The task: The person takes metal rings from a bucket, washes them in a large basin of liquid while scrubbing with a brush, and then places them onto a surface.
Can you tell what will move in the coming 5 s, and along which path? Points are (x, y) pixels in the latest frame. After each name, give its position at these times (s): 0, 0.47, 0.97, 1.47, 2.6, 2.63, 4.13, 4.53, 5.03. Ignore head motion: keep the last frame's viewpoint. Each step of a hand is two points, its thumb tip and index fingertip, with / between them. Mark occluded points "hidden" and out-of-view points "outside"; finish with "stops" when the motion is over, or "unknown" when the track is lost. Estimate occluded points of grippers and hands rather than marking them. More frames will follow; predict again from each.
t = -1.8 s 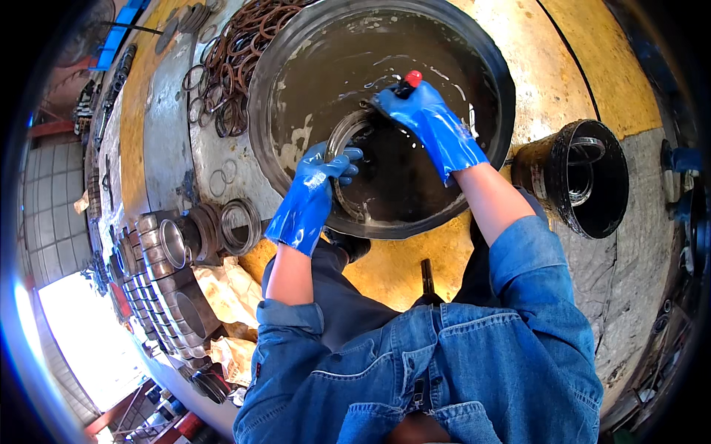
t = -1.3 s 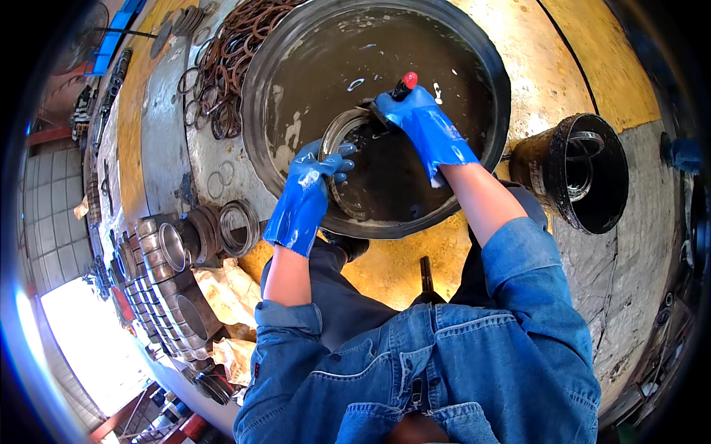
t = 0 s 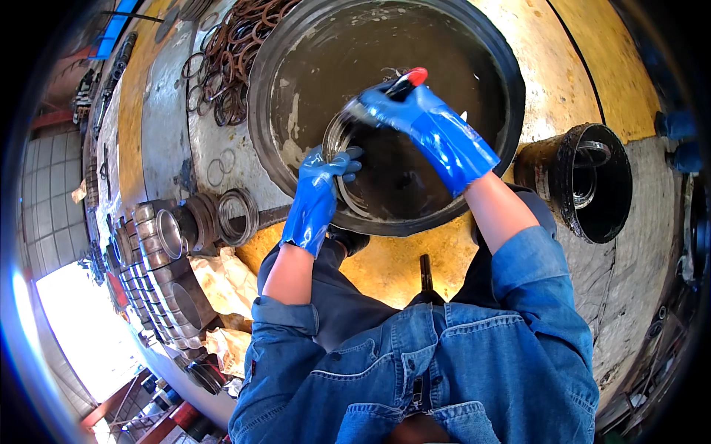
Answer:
bunch of steel rings: (352, 158) (363, 151) (382, 124) (348, 160) (361, 154) (364, 152) (348, 166) (365, 150) (381, 128)
black brush with red-tipped handle: (387, 94) (412, 95) (456, 81) (373, 104) (414, 98) (419, 97) (357, 122) (419, 98) (467, 74)
left hand: (343, 156)/(346, 146) (356, 152)/(358, 144) (371, 142)/(372, 129) (344, 152)/(348, 148) (354, 151)/(355, 141) (356, 150)/(357, 141) (348, 159)/(348, 145) (358, 151)/(357, 146) (364, 129)/(372, 127)
right hand: (360, 106)/(362, 109) (405, 98)/(413, 100) (437, 70)/(438, 81) (363, 112)/(370, 116) (402, 97)/(408, 103) (411, 96)/(416, 101) (340, 128)/(346, 125) (410, 99)/(421, 102) (453, 62)/(449, 66)

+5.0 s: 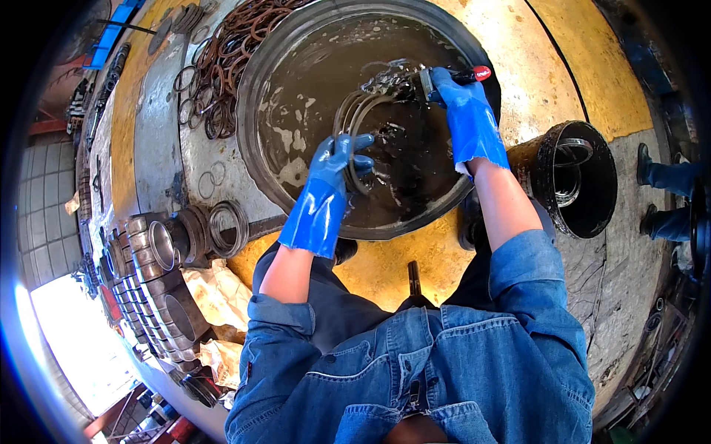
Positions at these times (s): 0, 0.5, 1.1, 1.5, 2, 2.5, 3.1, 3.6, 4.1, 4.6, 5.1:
bunch of steel rings: (364, 137) (331, 166) (339, 159) (357, 152) (341, 158) (336, 161) (347, 161) (352, 145) (343, 157) (338, 162) (364, 126)
black brush with red-tipped handle: (446, 81) (361, 108) (387, 103) (428, 88) (384, 99) (375, 100) (404, 105) (440, 81) (391, 99) (378, 102) (441, 78)
left hand: (347, 137)/(356, 136) (320, 167)/(321, 158) (325, 157)/(325, 153) (357, 141)/(361, 139) (332, 153)/(336, 150) (329, 159)/(333, 155) (341, 153)/(349, 152) (340, 142)/(352, 140) (333, 153)/(337, 148) (330, 159)/(334, 153) (363, 139)/(368, 129)
right hand: (432, 71)/(429, 74) (341, 116)/(348, 123) (376, 102)/(383, 111) (415, 83)/(420, 94) (366, 98)/(362, 102) (354, 101)/(357, 109) (396, 103)/(403, 111) (428, 70)/(422, 75) (372, 99)/(380, 104) (361, 105)/(368, 109) (422, 83)/(425, 93)

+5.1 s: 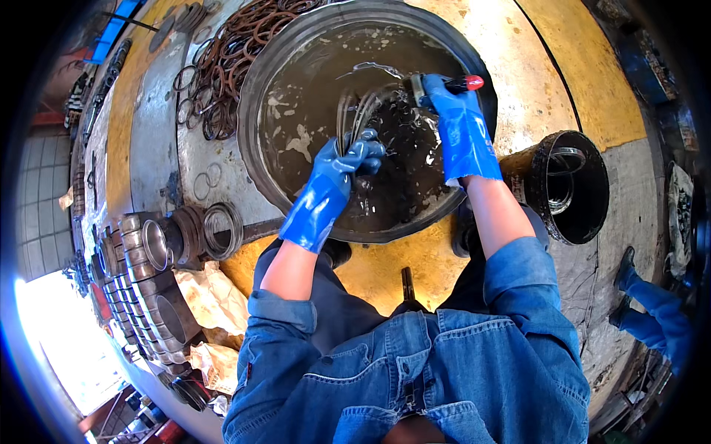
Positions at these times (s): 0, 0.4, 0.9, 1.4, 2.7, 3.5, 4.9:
bunch of steel rings: (364, 131) (339, 165) (337, 165) (344, 162) (333, 161) (348, 159) (330, 169)
black brush with red-tipped handle: (441, 87) (391, 100) (379, 106) (394, 111) (378, 102) (421, 97) (361, 116)
left hand: (364, 144)/(369, 135) (323, 159)/(327, 155) (327, 161)/(331, 154) (335, 157)/(338, 152) (319, 154)/(321, 148) (351, 150)/(355, 147) (316, 157)/(316, 152)
right hand: (423, 91)/(425, 101) (376, 97)/(373, 102) (355, 108)/(359, 112) (383, 112)/(387, 116) (355, 104)/(360, 114) (410, 97)/(412, 108) (344, 118)/(343, 120)

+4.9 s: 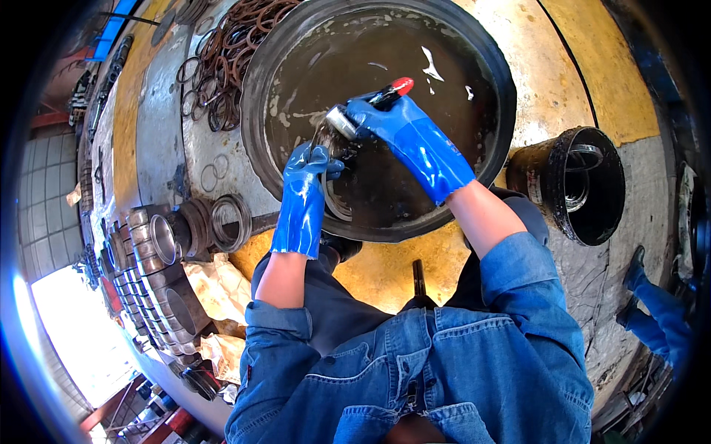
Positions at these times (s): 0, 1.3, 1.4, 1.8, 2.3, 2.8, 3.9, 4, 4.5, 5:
bunch of steel rings: (338, 162) (337, 165) (344, 158) (339, 163) (366, 128) (335, 168) (337, 133) (336, 132) (347, 129) (359, 143)
black brush with red-tipped handle: (370, 107) (360, 122) (384, 102) (370, 105) (448, 74) (351, 117) (379, 113) (375, 117) (373, 141) (426, 169)
left hand: (323, 149)/(323, 144) (330, 155)/(332, 147) (335, 150)/(336, 145) (335, 153)/(337, 144) (369, 138)/(375, 128) (327, 155)/(330, 148) (309, 127)/(335, 123) (308, 129)/(338, 127) (323, 132)/(351, 141) (347, 155)/(365, 158)
right hand: (352, 109)/(351, 111) (342, 125)/(344, 127) (367, 104)/(369, 108) (352, 111)/(355, 113) (438, 78)/(434, 90) (340, 122)/(341, 119) (376, 113)/(366, 92) (371, 116)/(362, 96) (361, 150)/(366, 150) (416, 164)/(418, 160)

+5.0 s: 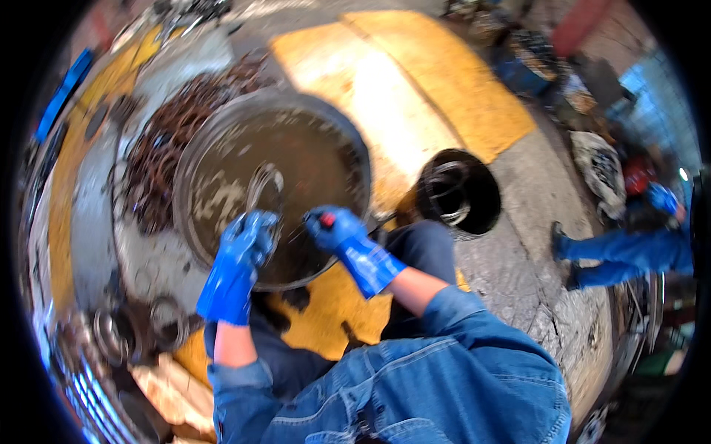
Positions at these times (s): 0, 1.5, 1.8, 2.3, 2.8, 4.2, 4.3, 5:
bunch of steel rings: (264, 208) (253, 214) (249, 225) (265, 235) (264, 241) stops
left hand: (257, 217)/(270, 220) (245, 207)/(259, 199) (240, 216)/(252, 205) (251, 223)/(264, 213) (251, 224)/(264, 217) (254, 229)/(265, 220) stops
right hand: (310, 222)/(311, 220) (320, 232)/(323, 228) stops

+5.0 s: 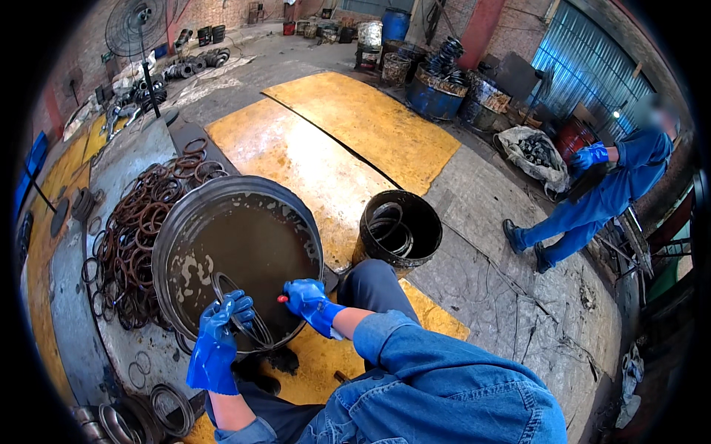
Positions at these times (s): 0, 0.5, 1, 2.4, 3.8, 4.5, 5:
bunch of steel rings: (241, 310) (240, 310) (241, 310) (228, 271) outside (163, 442) (134, 404)
black brush with red-tipped handle: (291, 297) (290, 298) (291, 298) (276, 304) (305, 281) (317, 286) (322, 285)
left hand: (230, 303)/(238, 294) (229, 302)/(237, 295) (230, 302)/(238, 295) (211, 256)/(219, 249) (165, 436)/(168, 429) (136, 442)/(137, 435) (140, 410)/(137, 408)
right hand: (288, 298)/(288, 294) (287, 298)/(287, 295) (288, 298)/(289, 294) (281, 301)/(278, 297) (300, 288)/(300, 280) (310, 289)/(311, 282) (316, 288)/(316, 281)

